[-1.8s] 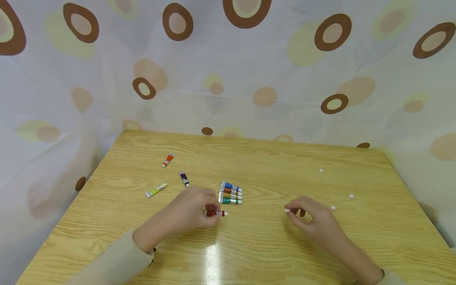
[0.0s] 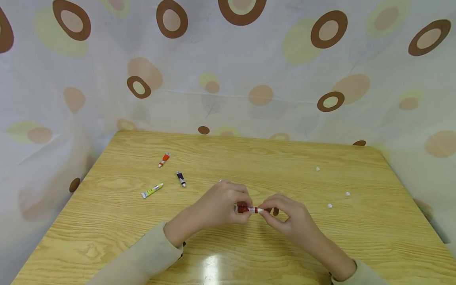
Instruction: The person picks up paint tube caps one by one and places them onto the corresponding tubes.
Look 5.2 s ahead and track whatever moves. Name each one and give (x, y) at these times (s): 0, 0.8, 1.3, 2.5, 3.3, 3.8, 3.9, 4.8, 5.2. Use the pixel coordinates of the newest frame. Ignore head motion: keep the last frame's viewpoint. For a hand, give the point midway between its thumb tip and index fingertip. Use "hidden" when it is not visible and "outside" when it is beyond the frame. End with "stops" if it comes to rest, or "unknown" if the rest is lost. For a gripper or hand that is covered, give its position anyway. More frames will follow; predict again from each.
dark red paint tube: (247, 209) (245, 210) (245, 212) (241, 212) (248, 211) (240, 206) (235, 205) (231, 202) (231, 204)
small white cap: (260, 210) (258, 211) (258, 212) (254, 213) (255, 211) (250, 207) (245, 205) (239, 203) (238, 204)
left hand: (254, 208) (250, 209) (249, 210) (246, 211) (248, 204) (243, 202) (240, 202) (236, 204) (235, 203)
right hand: (263, 209) (264, 210) (260, 212) (258, 212) (257, 211) (258, 208) (261, 206) (294, 201) (309, 199)

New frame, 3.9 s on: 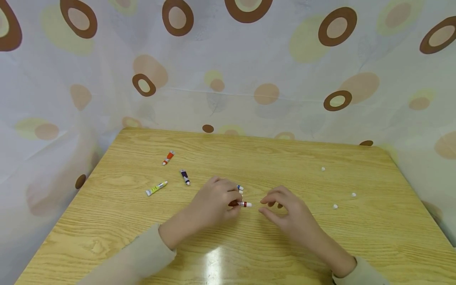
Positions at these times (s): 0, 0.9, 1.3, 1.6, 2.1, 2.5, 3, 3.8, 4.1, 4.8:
dark red paint tube: (239, 204) (235, 201) (235, 204) (234, 204) (235, 204) (234, 204) (229, 204) stops
dark purple paint tube: (185, 177) (185, 177) (185, 177) (185, 177) (185, 177) (185, 177) (185, 177) (185, 180) (186, 182) (199, 178)
small white cap: (336, 207) (336, 207) (336, 207) (336, 207) (336, 207) (335, 206) (332, 207) (332, 207) (333, 204) (326, 199)
left hand: (244, 201) (240, 203) (239, 203) (238, 203) (239, 203) (238, 203) (221, 189) (196, 180) (196, 182) (210, 180)
right hand: (265, 206) (299, 201) (314, 199) (325, 200) (336, 203) (336, 206) (332, 207) (330, 206) (331, 204) (326, 198)

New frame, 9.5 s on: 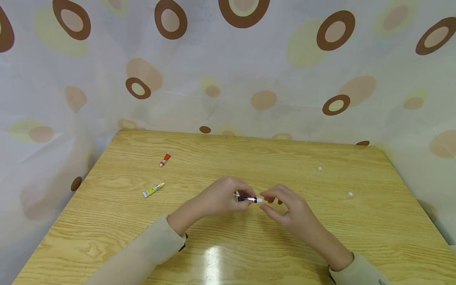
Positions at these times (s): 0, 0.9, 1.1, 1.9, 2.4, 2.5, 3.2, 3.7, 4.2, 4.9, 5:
dark purple paint tube: (247, 199) (248, 199) (246, 200) (246, 202) (246, 203) (246, 203) (247, 203) (250, 205) (236, 207) (232, 209) (232, 209)
small white cap: (260, 200) (260, 202) (259, 202) (259, 204) (258, 204) (259, 204) (257, 204) (257, 205) (246, 207) (239, 209) (239, 209)
left hand: (257, 200) (258, 201) (256, 200) (255, 202) (255, 202) (255, 201) (254, 201) (254, 202) (245, 205) (240, 208) (240, 208)
right hand: (265, 200) (264, 201) (263, 200) (263, 202) (262, 203) (262, 203) (261, 202) (261, 206) (270, 201) (298, 196) (302, 196)

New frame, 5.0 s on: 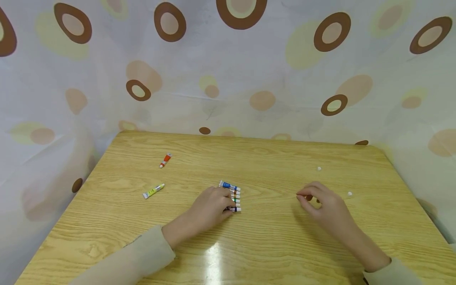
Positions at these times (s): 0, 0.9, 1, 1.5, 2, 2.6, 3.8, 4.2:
yellow paint tube: (153, 191) (153, 191) (153, 191) (153, 191) (155, 189) (156, 186) (170, 185) (197, 188)
small white cap: (350, 194) (350, 194) (350, 194) (350, 194) (348, 194) (344, 191) (317, 189) (303, 191)
left hand: (239, 208) (238, 210) (238, 210) (226, 203) (192, 189) (173, 184) (183, 184) (208, 187)
right hand: (301, 196) (354, 190) (355, 189) (348, 191) (346, 194) (342, 190) (319, 189) (304, 191)

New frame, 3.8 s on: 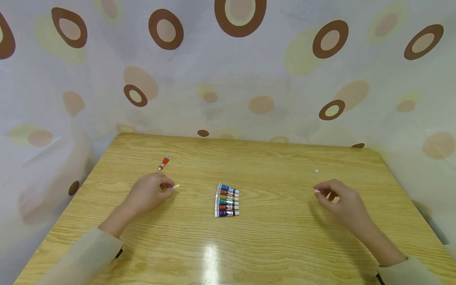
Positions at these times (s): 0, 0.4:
yellow paint tube: (170, 188) (196, 191)
small white cap: (316, 192) (303, 194)
left hand: (182, 188) (207, 190)
right hand: (317, 191) (303, 193)

